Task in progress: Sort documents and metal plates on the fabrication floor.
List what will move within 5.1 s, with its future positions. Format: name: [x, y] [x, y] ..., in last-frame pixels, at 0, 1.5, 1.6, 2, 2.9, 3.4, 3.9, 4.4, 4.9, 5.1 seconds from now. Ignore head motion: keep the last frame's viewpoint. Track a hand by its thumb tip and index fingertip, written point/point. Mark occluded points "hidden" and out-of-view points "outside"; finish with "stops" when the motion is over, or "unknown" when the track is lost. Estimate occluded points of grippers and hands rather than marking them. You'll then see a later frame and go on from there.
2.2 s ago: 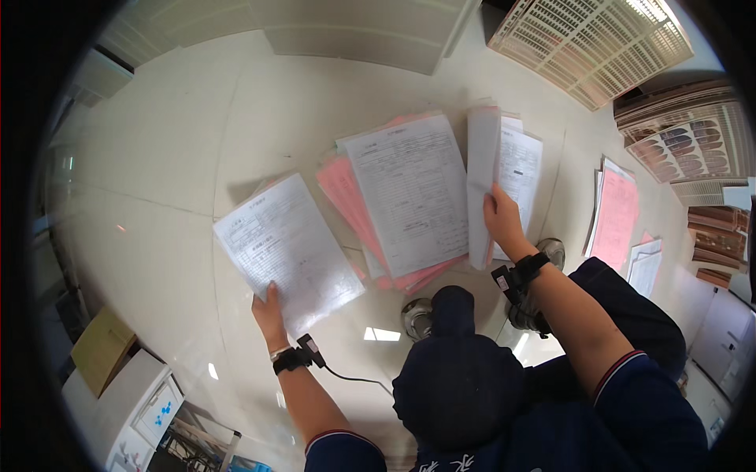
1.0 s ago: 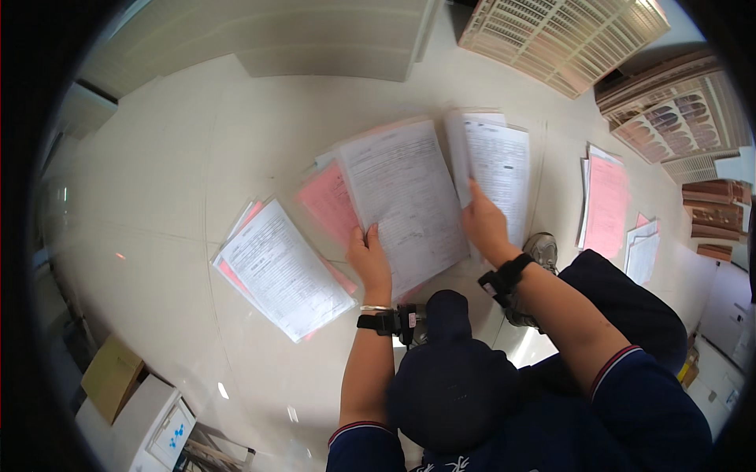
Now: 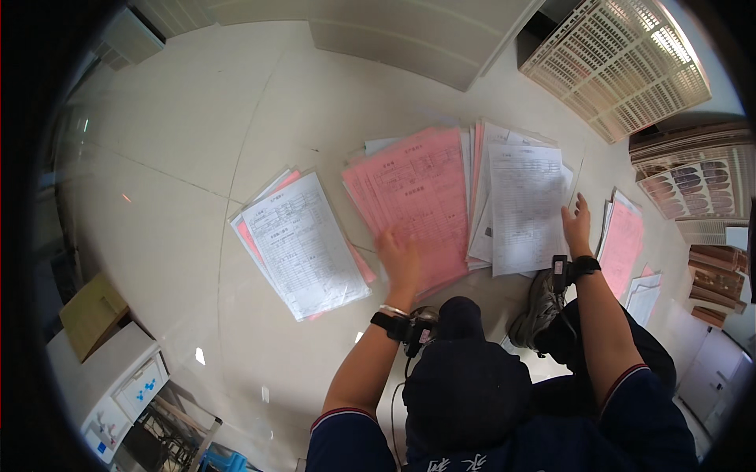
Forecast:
white printed form in plastic sleeve: [528, 209] [523, 205] [523, 205] [523, 205] [496, 199] [492, 204] [496, 205] [492, 205] stops
bundle of sleeved white and pink forms: [482, 195] [482, 195] [482, 195] [480, 172] [465, 186] [462, 192] [466, 191] [462, 192] stops
pink form in plastic sleeve: hidden [412, 209] [409, 209] [448, 210] [425, 206] [448, 202] [450, 206] [449, 205] [448, 191] [448, 191]
pink sleeved form with dark square: hidden hidden hidden [379, 207] [379, 207] [399, 217] [401, 217] [406, 217] [428, 211] [430, 210]
left hand: [412, 238]/[397, 225] [380, 227]/[370, 221] [384, 227]/[376, 224] [435, 225]/[435, 227] [404, 213]/[414, 213] [389, 223]/[385, 216] [382, 237]/[371, 233] [391, 235]/[382, 235] [435, 227]/[433, 230] [437, 226]/[436, 230]
right hand: [560, 206]/[572, 193] [495, 227]/[497, 199] [486, 225]/[494, 197] [476, 221]/[498, 192] [476, 235]/[466, 217] [460, 240]/[461, 235] [470, 235]/[462, 212] [465, 239]/[454, 220] [440, 252]/[450, 217] [439, 254]/[449, 215]

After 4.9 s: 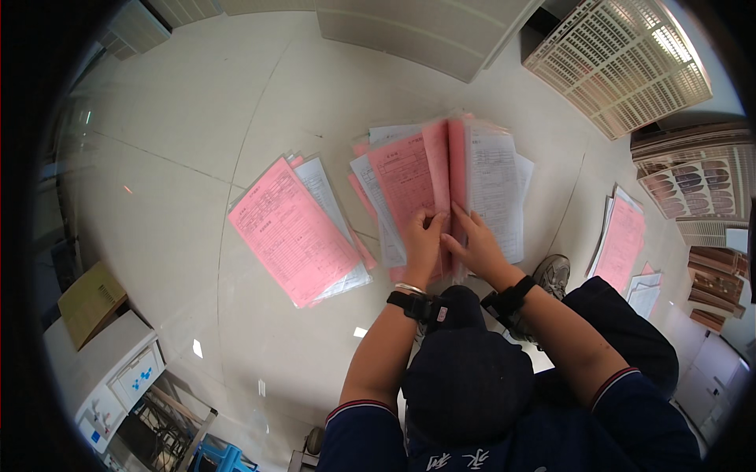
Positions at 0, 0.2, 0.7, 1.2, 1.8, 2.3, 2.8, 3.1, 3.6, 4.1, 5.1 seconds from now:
bundle of sleeved white and pink forms: [468, 177] [469, 177] [476, 178] [477, 178] [476, 177] [471, 177] [471, 177] [471, 177] [469, 177] [471, 177] [484, 201]
pink sleeved form with dark square: [438, 189] [440, 188] [458, 194] [459, 195] [459, 194] [462, 189] hidden hidden hidden hidden hidden
pink form in plastic sleeve: [403, 189] [403, 189] [403, 189] [422, 202] [423, 202] [447, 189] [455, 198] [455, 198] [466, 177] [469, 175] hidden
white printed form in plastic sleeve: [373, 203] [373, 203] [373, 203] [373, 203] [373, 203] [373, 203] [410, 202] [415, 197] [450, 194] [451, 192] hidden
white printed form in plastic sleeve: hidden hidden hidden hidden hidden hidden hidden hidden [405, 190] [409, 194] [338, 156]
left hand: [443, 213]/[441, 216] [445, 212]/[444, 217] [393, 216]/[388, 210] [405, 219]/[406, 221] [405, 221]/[409, 228] [437, 220]/[442, 214] [388, 232]/[378, 224] [406, 229]/[401, 217] [428, 225]/[431, 207] [385, 200]/[372, 188] [269, 197]/[278, 199]
right hand: [447, 237]/[458, 203] [446, 239]/[457, 201] [466, 224]/[461, 214] [466, 223]/[463, 212] [464, 222]/[461, 211] [460, 225]/[458, 211] [462, 226]/[459, 215] [462, 226]/[458, 215] [460, 224]/[457, 215] [462, 225]/[459, 220] [428, 171]/[425, 143]

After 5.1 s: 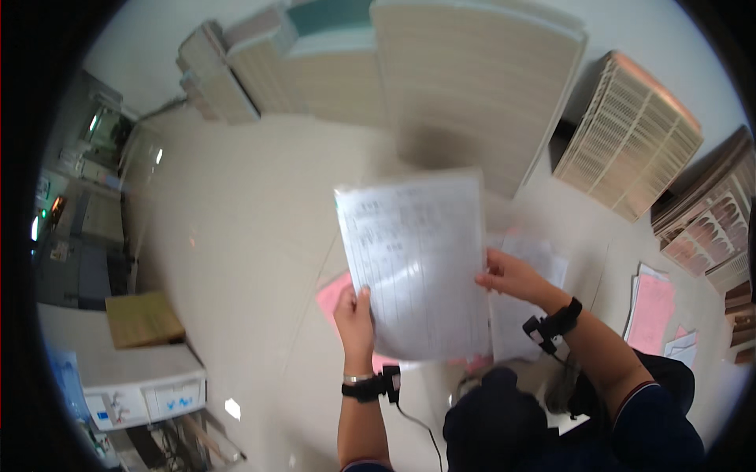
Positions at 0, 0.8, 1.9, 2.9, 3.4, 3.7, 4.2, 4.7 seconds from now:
white printed form in plastic sleeve: [416, 267] [653, 13] [488, 2] stops
left hand: [364, 290]/[370, 292] [482, 68]/[488, 45] [505, 93]/[515, 53] [436, 345]/[433, 336] [398, 331]/[397, 325] [362, 340]/[363, 336] [353, 309]/[358, 304] [347, 328]/[351, 320]
right hand: [477, 278]/[475, 258] [692, 69]/[683, 78] [586, 64]/[585, 47] [558, 299]/[551, 293] [576, 234]/[570, 231] [569, 209]/[562, 204] [565, 303]/[563, 296] [536, 322]/[534, 316]

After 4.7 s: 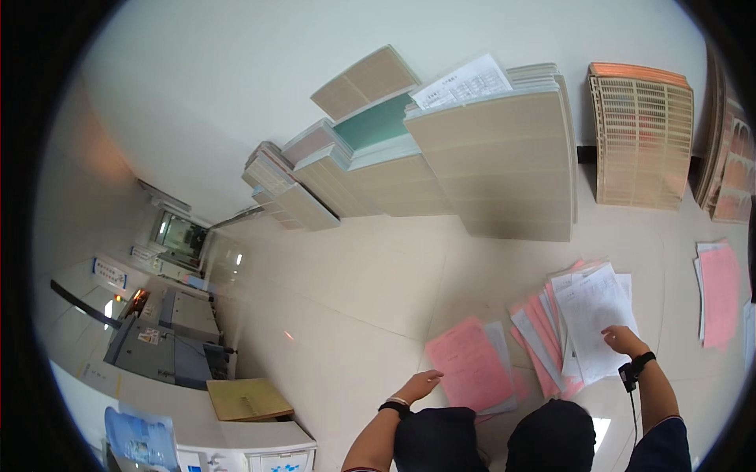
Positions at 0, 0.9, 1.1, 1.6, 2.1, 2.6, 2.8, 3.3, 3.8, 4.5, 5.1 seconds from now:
copper patterned plate with three pale stripes: [334, 186] [334, 186] [334, 186] [334, 186] [334, 186] [334, 186] [334, 186] [334, 186] [334, 186] [329, 194] [270, 223]
left hand: [441, 380]/[444, 373] [428, 384]/[431, 380] [428, 383]/[431, 380] [411, 394]/[413, 391] [390, 384]/[395, 377] [358, 458]/[368, 456] [317, 425]/[328, 423] [266, 358]/[276, 358] [260, 295]/[269, 297] [252, 272]/[259, 275] [244, 226]/[258, 235]
right hand: [607, 339]/[604, 334] [592, 341]/[589, 331] [591, 341]/[588, 330] [589, 342]/[590, 332] [593, 352]/[593, 342] [518, 367]/[523, 365] [416, 349]/[428, 348] [381, 216]/[389, 222] [329, 170]/[330, 162] [327, 187]/[330, 183] [255, 208]/[259, 205]

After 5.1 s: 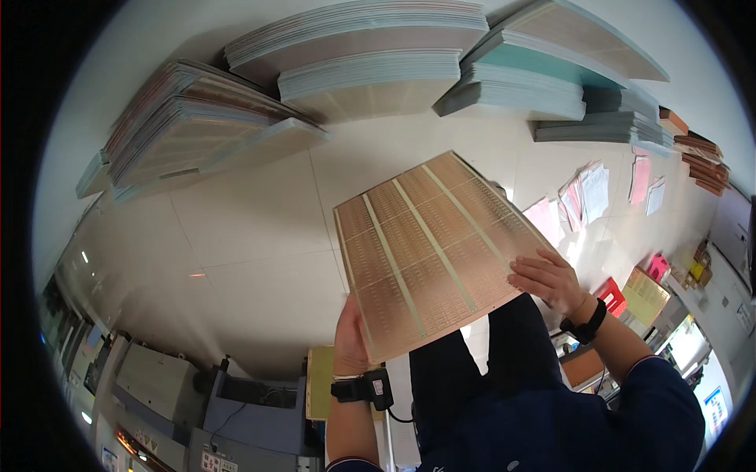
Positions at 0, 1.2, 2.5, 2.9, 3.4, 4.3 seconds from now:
copper patterned plate with three pale stripes: [431, 254] [413, 216] [405, 214] [403, 218] [420, 251] [354, 103]
left hand: [343, 295]/[369, 277] [380, 311]/[362, 282] [358, 318]/[340, 288] [357, 320]/[341, 291] [378, 311]/[366, 288] [324, 359]/[335, 348]
right hand: [530, 281]/[518, 270] [563, 256]/[565, 229] [547, 268]/[536, 259] [544, 268]/[534, 259] [505, 313]/[493, 282] [402, 107]/[392, 94]

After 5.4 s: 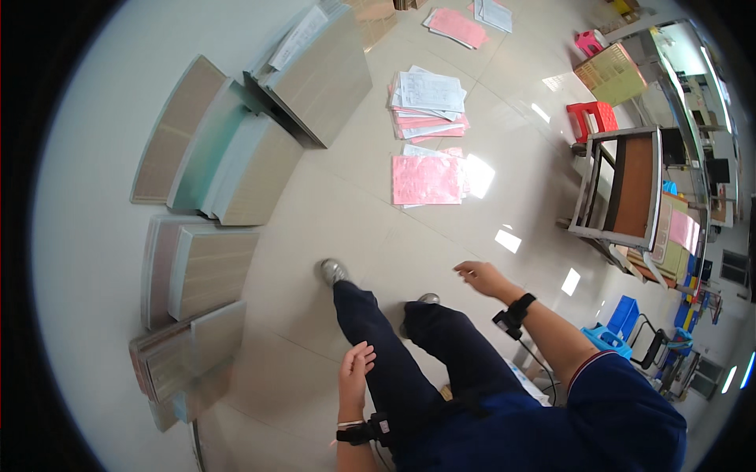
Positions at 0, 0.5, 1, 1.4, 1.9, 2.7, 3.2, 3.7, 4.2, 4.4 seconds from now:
white printed form in plastic sleeve: hidden hidden hidden [424, 149] [424, 149] [424, 149] [436, 166] [434, 163] hidden hidden
pink form in plastic sleeve: [426, 179] [426, 179] [426, 179] [426, 179] [423, 177] [437, 156] [443, 150] [445, 150] [444, 148] [436, 152]
pink form in plastic sleeve: hidden hidden hidden hidden hidden [413, 199] [424, 184] [436, 169] [438, 167] [430, 166]
white printed form in plastic sleeve: hidden hidden hidden hidden hidden [407, 199] [407, 199] [407, 199] [426, 185] [420, 191]
left hand: [358, 354]/[364, 345] [404, 391]/[401, 382] [392, 341]/[385, 337] [443, 217]/[441, 218] [437, 204]/[431, 203] [436, 201]/[432, 200] [445, 187]/[443, 185] [451, 179]/[445, 174] [423, 201]/[421, 203] [421, 207]/[423, 212]
right hand: [462, 271]/[456, 267] [622, 173]/[617, 169] [542, 35]/[534, 31] [440, 169]/[431, 163] [448, 203]/[435, 191] [453, 154]/[447, 148] [451, 173]/[449, 172] [453, 174]/[451, 175] [455, 173]/[451, 172] [451, 178]/[448, 177]

